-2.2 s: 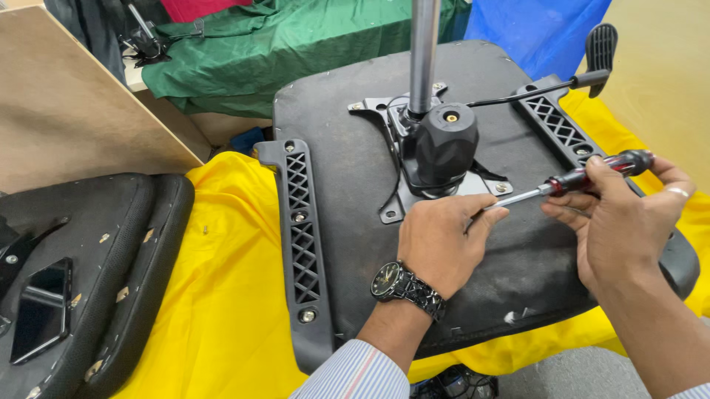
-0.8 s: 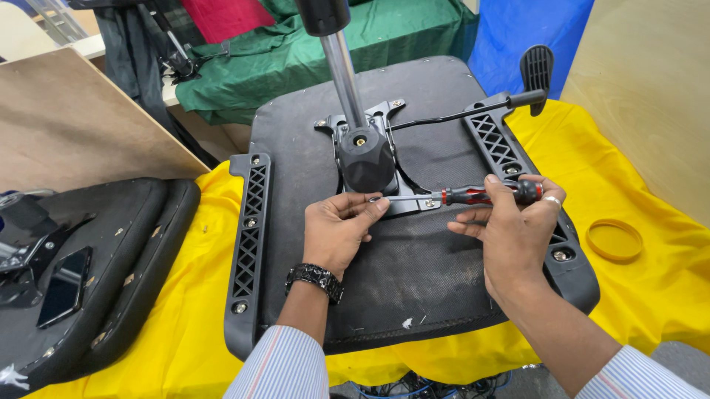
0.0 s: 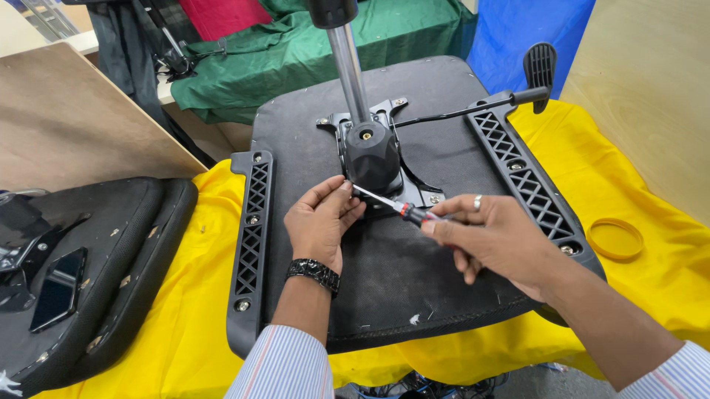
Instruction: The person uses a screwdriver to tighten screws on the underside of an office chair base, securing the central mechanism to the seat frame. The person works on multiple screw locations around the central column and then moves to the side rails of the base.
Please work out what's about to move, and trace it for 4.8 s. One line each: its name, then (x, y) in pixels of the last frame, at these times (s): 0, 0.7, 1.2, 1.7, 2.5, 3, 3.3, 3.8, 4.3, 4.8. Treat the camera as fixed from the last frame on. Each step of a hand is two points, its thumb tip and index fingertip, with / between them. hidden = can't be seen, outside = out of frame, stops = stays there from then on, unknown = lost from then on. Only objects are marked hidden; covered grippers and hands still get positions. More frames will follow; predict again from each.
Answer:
red and black screwdriver: (415, 215) (305, 249) (259, 255) (239, 235) (388, 163) (494, 129) (488, 128) (458, 133) (435, 141) (461, 144)
left hand: (348, 185)/(347, 179) (281, 196)/(302, 209) (277, 235)/(284, 218) (247, 254)/(235, 218) (383, 189)/(369, 154) (411, 210)/(414, 200) (427, 212)/(425, 200) (439, 202)/(438, 198) (441, 199)/(434, 208) (451, 201)/(442, 207)
right hand: (431, 230)/(428, 228) (316, 226)/(312, 225) (328, 211)/(332, 208) (370, 215)/(372, 209) (430, 209)/(428, 191) (447, 178)/(449, 179) (444, 180)/(450, 177) (435, 181)/(441, 172) (433, 186)/(437, 173) (429, 174)/(451, 140)

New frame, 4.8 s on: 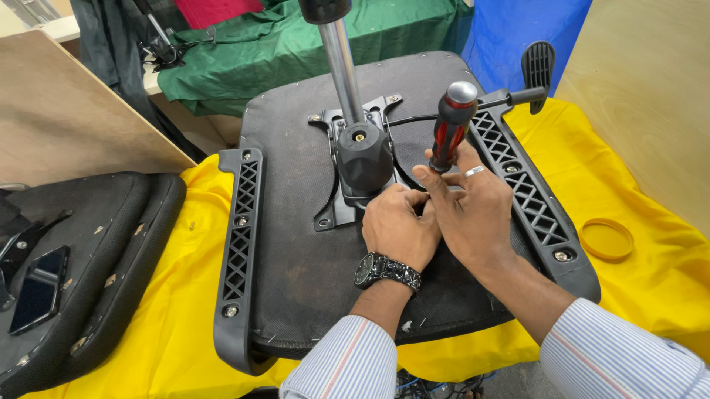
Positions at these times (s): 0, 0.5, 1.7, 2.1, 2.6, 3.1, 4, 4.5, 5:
red and black screwdriver: (447, 142) (433, 142) (422, 139) (436, 140) (469, 122) (462, 126) (420, 134) (417, 135) (445, 122)
left hand: (437, 200)/(429, 205) (438, 198)/(429, 204) (446, 195)/(434, 198) (450, 193)/(441, 197) (453, 191)/(441, 199) (443, 190)/(433, 198) (438, 193)/(424, 203) (439, 196)/(425, 205) (443, 192)/(433, 195)
right hand: (415, 173)/(437, 138) (409, 173)/(436, 129) (421, 176)/(441, 143) (431, 169)/(440, 141) (456, 159)/(481, 117) (438, 167)/(463, 122) (429, 181)/(433, 169) (426, 181)/(434, 170) (434, 178)/(439, 174)

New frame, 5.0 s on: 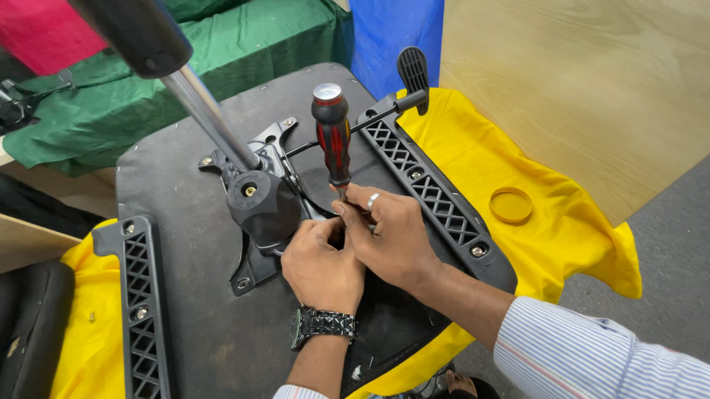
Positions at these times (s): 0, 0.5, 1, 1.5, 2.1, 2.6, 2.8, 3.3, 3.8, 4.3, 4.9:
red and black screwdriver: (335, 150) (328, 164) (324, 158) (319, 168) (325, 157) (323, 164) (331, 151) (323, 163) (330, 153) stops
left hand: (353, 219)/(345, 222) (353, 222)/(342, 230) (353, 219)/(345, 224) (354, 217)/(344, 232) (353, 219)/(346, 223) (352, 220)/(340, 240) (353, 217)/(345, 223) (352, 222)/(340, 239) (352, 217)/(344, 229) stops

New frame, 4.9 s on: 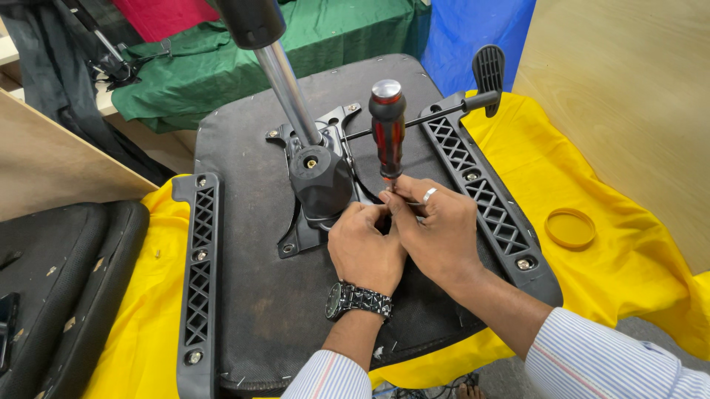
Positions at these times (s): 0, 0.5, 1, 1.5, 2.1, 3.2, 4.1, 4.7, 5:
red and black screwdriver: (388, 144) (384, 152) (387, 138) (393, 138) (391, 138) (405, 121) (378, 138) (351, 159) (353, 160)

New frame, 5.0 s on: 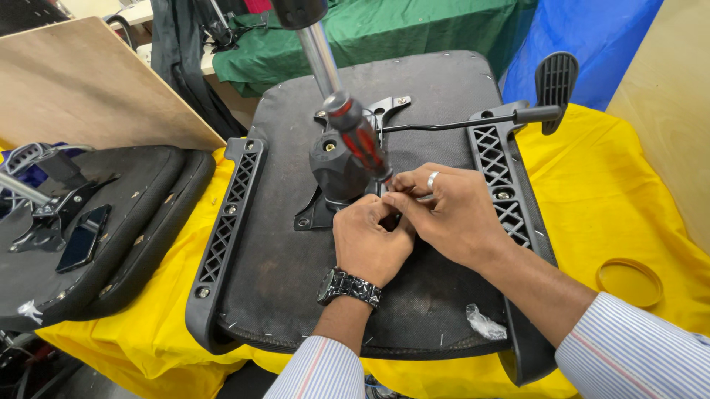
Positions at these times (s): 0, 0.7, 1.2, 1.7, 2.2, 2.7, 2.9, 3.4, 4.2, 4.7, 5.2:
red and black screwdriver: (365, 147) (384, 138) (387, 130) (410, 123) (386, 132) (396, 133) (395, 138) (400, 124) (400, 126) (388, 127) (395, 122)
left hand: (413, 211)/(399, 217) (413, 213)/(403, 213) (409, 207)/(403, 212) (414, 209)/(406, 205) (412, 209)/(403, 213) (412, 210)/(403, 209) (414, 210)/(402, 210) (413, 208)/(405, 200) (416, 207)/(405, 204) (415, 205)/(405, 205) (416, 205)/(408, 200)
right hand: (391, 199)/(396, 185) (394, 195)/(398, 179) (393, 189)/(394, 172) (405, 187)/(405, 173) (394, 196)/(399, 175) (398, 193)/(400, 178) (392, 198)/(404, 186) (400, 189)/(404, 175) (397, 191)/(402, 175) (397, 189)/(398, 174) (400, 186)/(401, 172)

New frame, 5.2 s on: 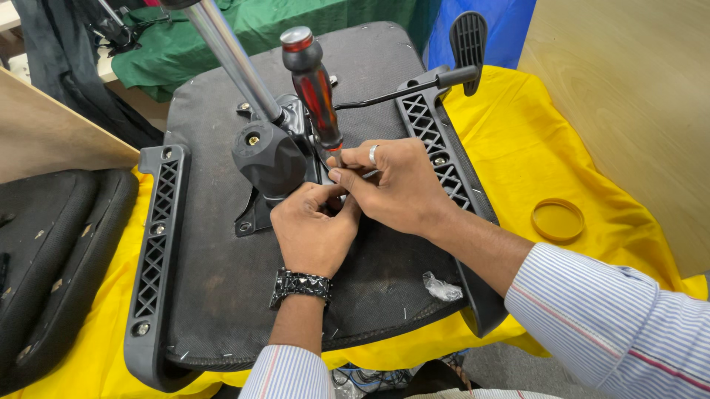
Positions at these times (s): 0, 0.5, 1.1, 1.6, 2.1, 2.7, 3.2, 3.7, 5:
red and black screwdriver: (318, 107) (329, 112) (315, 112) (332, 107) (314, 110) (313, 121) (327, 109) (306, 116) (331, 113)
left hand: (356, 192)/(347, 187) (359, 191)/(345, 199) (356, 191)/(349, 196) (358, 194)/(345, 193) (360, 198)/(346, 194) (363, 195)/(343, 205) (366, 197)/(347, 203) (361, 196)/(348, 197) (362, 201)/(349, 195)
right hand: (335, 175)/(334, 160) (333, 182)/(340, 163) (332, 181)/(334, 164) (338, 178)/(340, 159) (339, 177)/(334, 159) (341, 187)/(340, 163) (342, 186)/(349, 171) (343, 183)/(338, 164) (341, 177)/(336, 163)

